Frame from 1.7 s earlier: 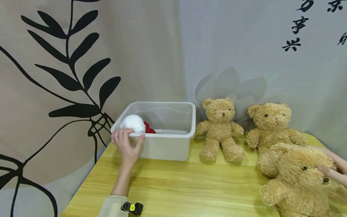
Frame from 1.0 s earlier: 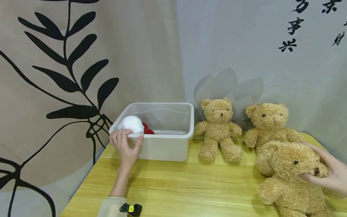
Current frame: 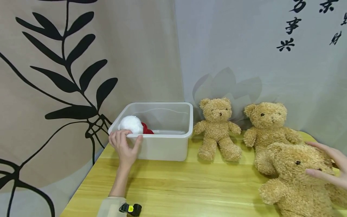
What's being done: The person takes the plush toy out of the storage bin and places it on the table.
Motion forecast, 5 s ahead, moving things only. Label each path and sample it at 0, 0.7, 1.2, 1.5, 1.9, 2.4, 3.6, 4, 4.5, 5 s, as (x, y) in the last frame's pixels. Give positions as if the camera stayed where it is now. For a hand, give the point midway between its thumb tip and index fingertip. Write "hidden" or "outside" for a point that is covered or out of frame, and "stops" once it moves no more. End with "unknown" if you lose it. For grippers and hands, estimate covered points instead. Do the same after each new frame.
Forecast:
right hand: (303, 151) (294, 130) (272, 120) (254, 111) (234, 102) (212, 95) (153, 116) (137, 122) (129, 122) (131, 123)

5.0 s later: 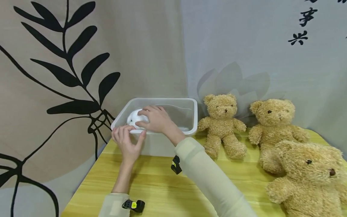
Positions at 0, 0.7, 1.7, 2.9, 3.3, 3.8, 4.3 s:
white plush dog in red hoodie: (139, 122) (145, 124) (159, 109) (188, 96) (200, 104) (220, 121) (230, 152)
right hand: (134, 119) (144, 121) (166, 94) (194, 69) (205, 76) (223, 96) (230, 129)

